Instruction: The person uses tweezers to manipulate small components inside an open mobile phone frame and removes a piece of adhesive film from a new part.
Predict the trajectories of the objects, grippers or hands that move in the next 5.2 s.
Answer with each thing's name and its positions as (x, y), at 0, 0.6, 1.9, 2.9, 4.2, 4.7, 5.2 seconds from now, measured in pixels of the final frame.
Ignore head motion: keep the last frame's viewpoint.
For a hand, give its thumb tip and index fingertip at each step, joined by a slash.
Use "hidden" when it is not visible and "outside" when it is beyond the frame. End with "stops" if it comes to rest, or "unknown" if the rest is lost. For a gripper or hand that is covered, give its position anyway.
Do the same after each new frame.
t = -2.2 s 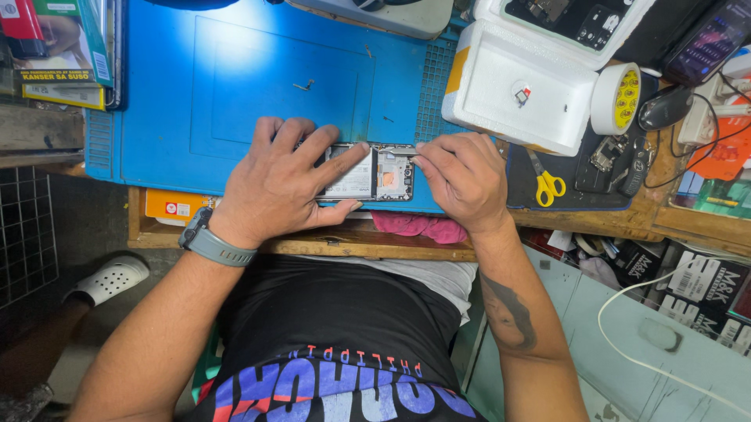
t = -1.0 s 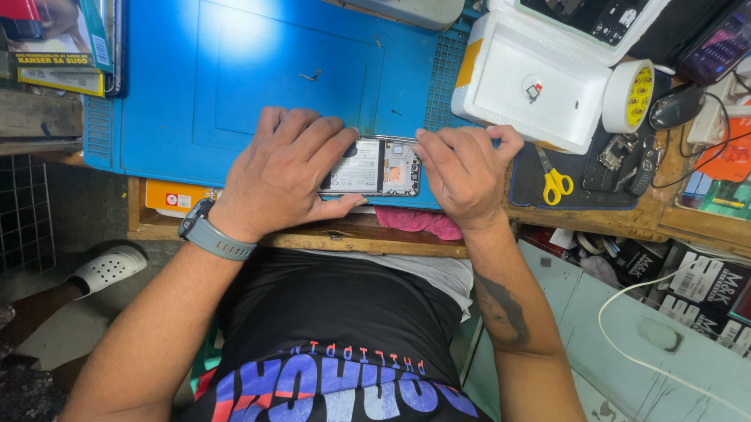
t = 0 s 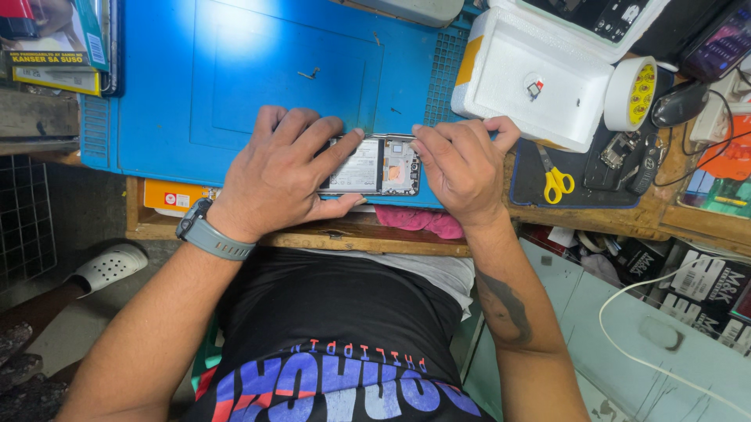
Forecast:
metal tweezers: (405, 137) (407, 136) (406, 139) (405, 140) (405, 139) (425, 163) (458, 197)
right hand: (412, 144)/(418, 129) (416, 140)/(423, 127) (411, 146)/(421, 133) (412, 147)/(418, 137) (412, 145)/(418, 135) (408, 159)/(419, 130) (436, 211)/(449, 188)

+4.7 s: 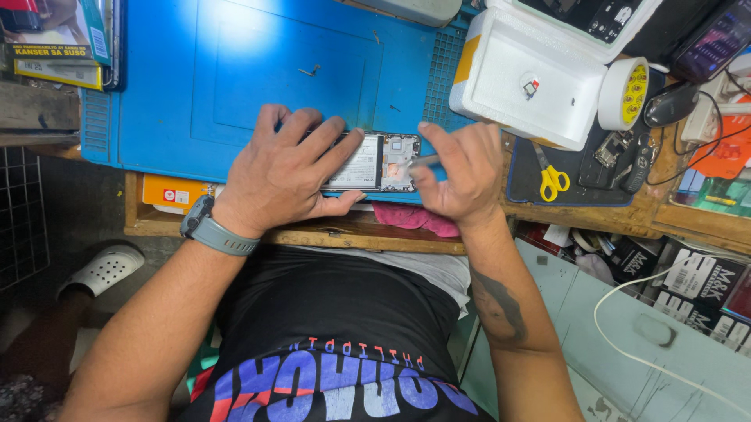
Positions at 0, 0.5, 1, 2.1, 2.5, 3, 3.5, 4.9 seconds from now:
open mobile phone frame: (363, 162) (358, 169) (355, 182) (355, 182) (365, 177) (369, 169) (371, 163) (373, 164)
metal tweezers: (427, 161) (460, 195) hidden (386, 377) (438, 156) (429, 152) (421, 152) (412, 152)
left hand: (360, 197)/(354, 132) (361, 201)/(348, 130) (403, 360)/(374, 359) (407, 350)/(368, 344) (363, 204)/(347, 129) (359, 196)/(354, 137) (357, 190)/(358, 150) (355, 190)/(371, 156)
right hand: (410, 156)/(421, 127) (438, 209)/(451, 186) outside/(364, 374) outside/(388, 360) (444, 165)/(442, 159) (429, 152)/(440, 147) (422, 155)/(436, 154) (417, 156)/(429, 157)

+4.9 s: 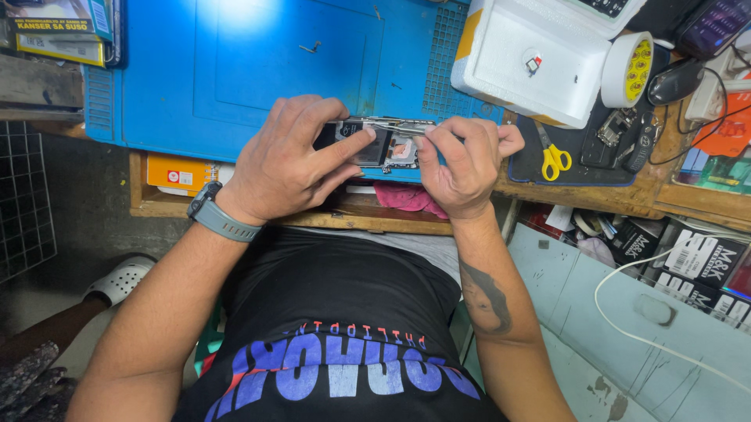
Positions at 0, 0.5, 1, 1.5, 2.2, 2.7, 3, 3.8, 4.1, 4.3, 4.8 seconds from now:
left hand: (354, 170)/(369, 134) (356, 170)/(340, 124) (356, 142)/(346, 117) (358, 137)/(349, 131) (358, 138)/(349, 131) (359, 140)/(351, 132) (360, 141)/(350, 131) (372, 178)/(349, 118) (371, 177)/(351, 131) (371, 177)/(351, 133) (371, 174)/(360, 131)
right hand: (416, 134)/(428, 135) (418, 134)/(429, 134) (414, 140)/(417, 141) (406, 143)/(413, 145) (408, 143)/(414, 144) (404, 144)/(411, 144) (406, 142)/(410, 142) (425, 136)/(434, 136) (426, 141)/(428, 143) stops

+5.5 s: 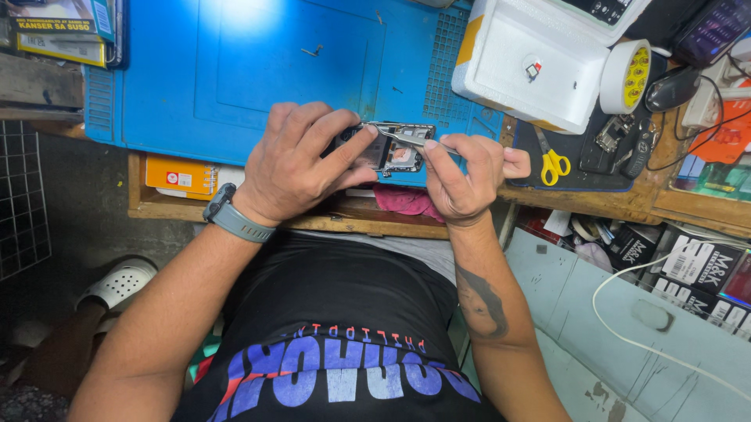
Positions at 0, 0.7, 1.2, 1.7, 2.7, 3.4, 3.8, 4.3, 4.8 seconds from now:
metal tweezers: (413, 141) (396, 190) (384, 179) (381, 179) (436, 140) (414, 182) (417, 185) (444, 119) (445, 114)
left hand: (375, 175)/(371, 127) (374, 172)/(368, 128) (372, 173)/(367, 127) (370, 168)/(367, 126) (372, 180)/(359, 121) (359, 181)/(354, 112) (359, 178)/(356, 111) stops
right hand: (423, 145)/(425, 145) (368, 208)/(398, 138) (352, 204)/(384, 129) (348, 196)/(381, 128) (437, 145)/(447, 133) (421, 186)/(434, 178) (422, 186)/(434, 180) (450, 130)/(464, 126) (447, 120)/(462, 113)

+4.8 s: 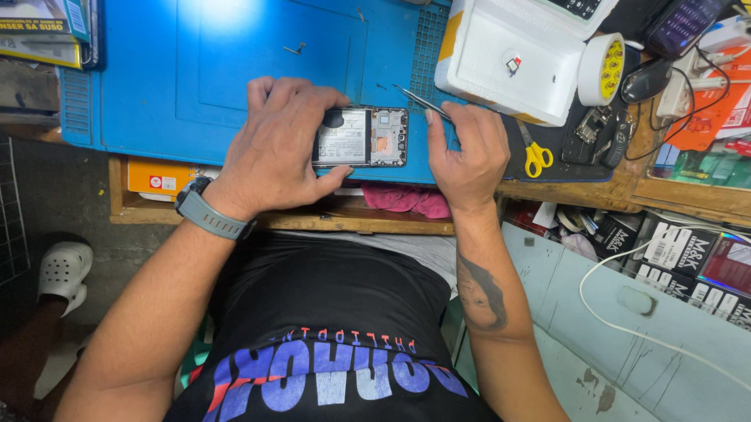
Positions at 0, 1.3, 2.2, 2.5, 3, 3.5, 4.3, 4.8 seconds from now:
metal tweezers: (431, 107) (421, 104) (417, 124) (412, 132) (402, 166) (425, 133) (439, 133) (439, 133)
tiny dark flex component: (395, 87) hidden hidden (368, 115) (365, 160) (383, 140) (410, 108) (412, 108)
left hand: (344, 169)/(343, 103) (348, 173)/(344, 82) (347, 124)/(338, 94) (354, 121)/(348, 103) (353, 167)/(355, 146) (342, 173)/(321, 87) (336, 168)/(368, 111) (337, 168)/(353, 95)
right hand: (433, 113)/(448, 105) (428, 114)/(440, 109) (420, 132)/(435, 131) (417, 139)/(433, 139) (402, 168)/(420, 168) (429, 140)/(445, 141) (440, 141)/(456, 141) (439, 141)/(455, 141)

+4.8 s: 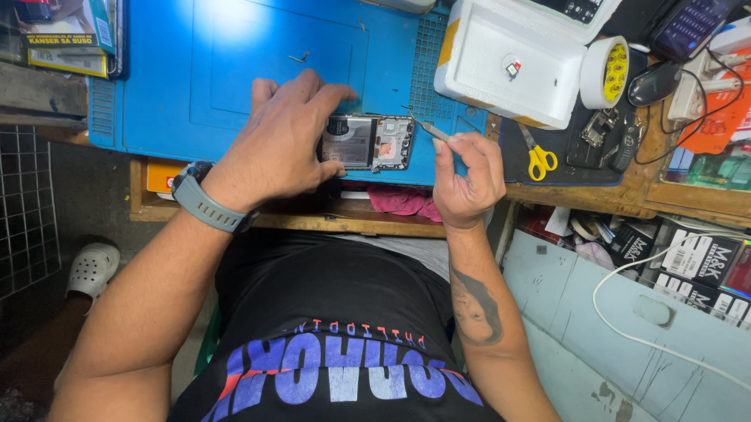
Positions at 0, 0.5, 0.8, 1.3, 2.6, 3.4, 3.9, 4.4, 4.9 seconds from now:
metal tweezers: (438, 132) (436, 134) (437, 132) (439, 133) (436, 132) (434, 133) (427, 122) (418, 117) (428, 117)
tiny dark flex component: (411, 109) (408, 109) (409, 109) (411, 108) (410, 110) (408, 113) (393, 97) (381, 98) hidden
left hand: (339, 167)/(353, 96) (338, 170)/(360, 108) (339, 168)/(361, 108) (339, 164)/(363, 105) (338, 169)/(359, 103) (342, 182)/(361, 110) (341, 181)/(356, 113) (346, 177)/(337, 95) (343, 169)/(336, 89)
right hand: (438, 141)/(454, 140) (437, 141)/(452, 140) (437, 141)/(452, 140) (439, 140)/(455, 139) (439, 142)/(454, 140) (440, 141)/(454, 140) (433, 133)/(447, 130) (424, 128)/(438, 119) (426, 127)/(437, 107)

